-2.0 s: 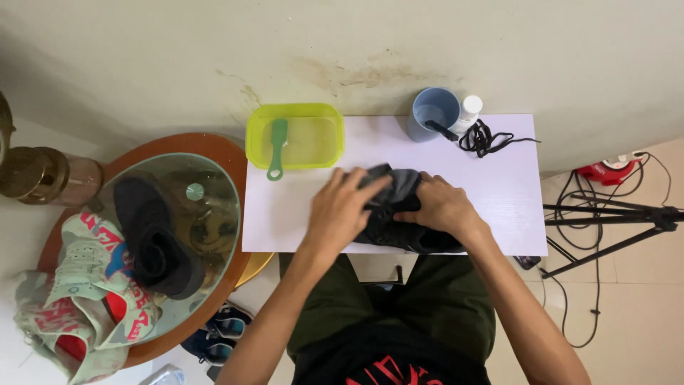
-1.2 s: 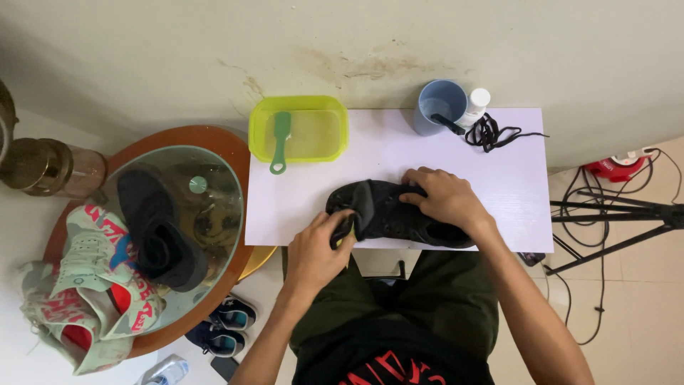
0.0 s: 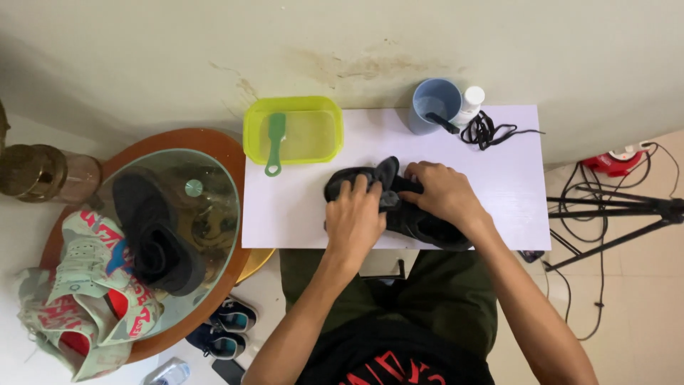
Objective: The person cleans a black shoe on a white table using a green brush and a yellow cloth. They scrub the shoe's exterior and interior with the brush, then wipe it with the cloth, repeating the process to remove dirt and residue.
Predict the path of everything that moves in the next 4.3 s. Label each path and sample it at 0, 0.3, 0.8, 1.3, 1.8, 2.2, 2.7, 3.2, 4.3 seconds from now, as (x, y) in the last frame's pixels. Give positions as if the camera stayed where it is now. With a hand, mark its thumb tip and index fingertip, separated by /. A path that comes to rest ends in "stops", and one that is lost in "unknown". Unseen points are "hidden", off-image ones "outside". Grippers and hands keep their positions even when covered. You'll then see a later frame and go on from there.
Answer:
gray and yellow cloth: (374, 190) (373, 197) (381, 116) (380, 122) (370, 128) stops
green brush: (275, 142) (275, 142) (275, 142) (275, 142) (275, 142) (276, 137) (264, 135) (271, 153) (355, 211)
left hand: (380, 213)/(376, 187) (377, 203)/(371, 197) (385, 123)/(368, 88) (379, 144)/(384, 120) (291, 149)/(271, 136) (288, 147)/(274, 134) (265, 145)/(262, 127) (273, 168)/(266, 157) (356, 225)/(353, 206)
right hand: (407, 195)/(411, 179) (403, 198)/(411, 181) (398, 201)/(408, 183) (399, 197)/(404, 182) (401, 238)/(394, 199) (435, 215)/(406, 204) (430, 198)/(389, 190) (421, 202)/(387, 212) (383, 221)/(390, 212)

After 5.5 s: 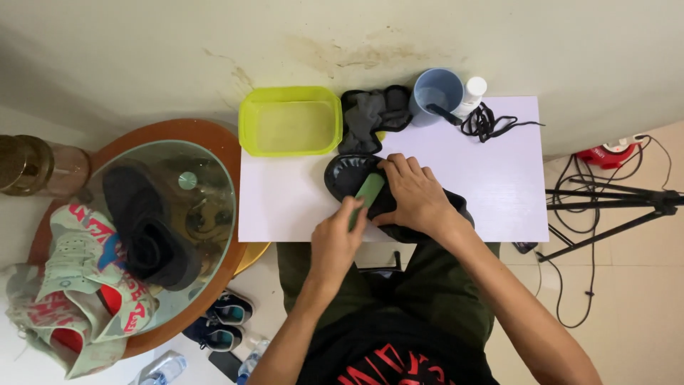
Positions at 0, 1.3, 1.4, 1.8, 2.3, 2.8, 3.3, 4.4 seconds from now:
green brush: (363, 200) (366, 198) (371, 195) (370, 196) (375, 196) (375, 196) (372, 198) (325, 208)
left hand: (364, 212)/(362, 207) (368, 208)/(368, 203) (371, 207)/(372, 200) (373, 207)/(373, 201) (376, 209)/(376, 202) (374, 210)/(376, 204) (372, 210)/(375, 205) (324, 219)/(328, 206)

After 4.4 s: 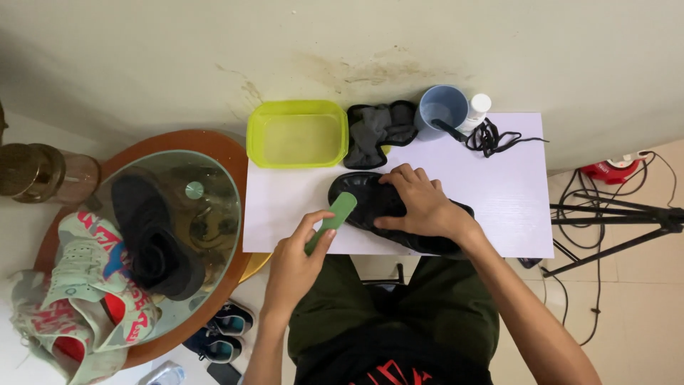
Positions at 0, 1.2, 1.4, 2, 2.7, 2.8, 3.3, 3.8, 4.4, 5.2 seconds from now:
green brush: (331, 220) (352, 240) (359, 212) (364, 210) (347, 237) (350, 216) (339, 211) (351, 214) (341, 228) (340, 224)
left hand: (331, 231)/(334, 218) (351, 250)/(345, 241) (363, 220)/(355, 213) (365, 222)/(357, 215) (348, 247)/(343, 235) (349, 227)/(346, 215) (341, 222)/(338, 209) (349, 227)/(349, 218) (341, 239)/(341, 226) (339, 236)/(340, 221)
right hand: (379, 228)/(384, 182) (391, 217)/(361, 187) (393, 211)/(362, 186) (398, 205)/(360, 185) stops

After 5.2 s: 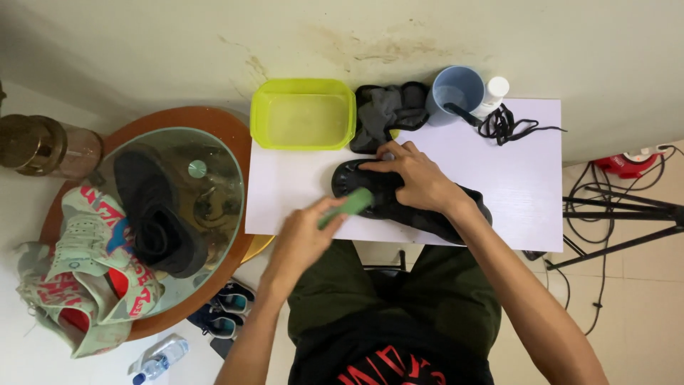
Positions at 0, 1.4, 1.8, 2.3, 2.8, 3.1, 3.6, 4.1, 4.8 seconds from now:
green brush: (345, 209) (297, 116) (286, 130) (288, 134) (352, 198) (357, 214) (356, 209) (358, 194) (364, 210)
left hand: (344, 220)/(345, 205) (284, 121)/(282, 114) (276, 138)/(270, 132) (284, 146)/(278, 136) (352, 207)/(348, 195) (353, 227)/(357, 210) (354, 218)/(360, 198) (353, 204)/(359, 182) (359, 221)/(367, 204)
right hand: (410, 191)/(365, 168) (401, 217)/(389, 164) (394, 195)/(392, 172) (398, 216)/(395, 198) (403, 219)/(380, 170) (399, 222)/(379, 167) stops

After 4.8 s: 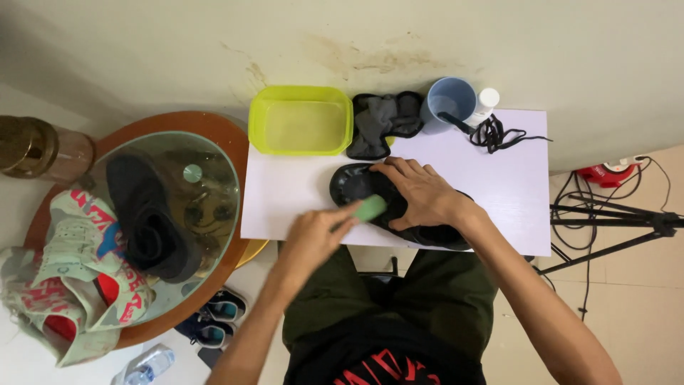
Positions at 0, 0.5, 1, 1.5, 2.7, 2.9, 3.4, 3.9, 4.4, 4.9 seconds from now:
green brush: (359, 214) (355, 192) (368, 207) (353, 188) (360, 188) (360, 191) (356, 207) (342, 192) (353, 192) (348, 197)
left hand: (353, 225)/(362, 208) (352, 201)/(359, 184) (363, 215)/(372, 198) (347, 193)/(353, 183) (360, 198)/(365, 179) (357, 199)/(362, 183) (348, 216)/(359, 201) (338, 199)/(342, 187) (349, 201)/(357, 189) (342, 206)/(347, 199)

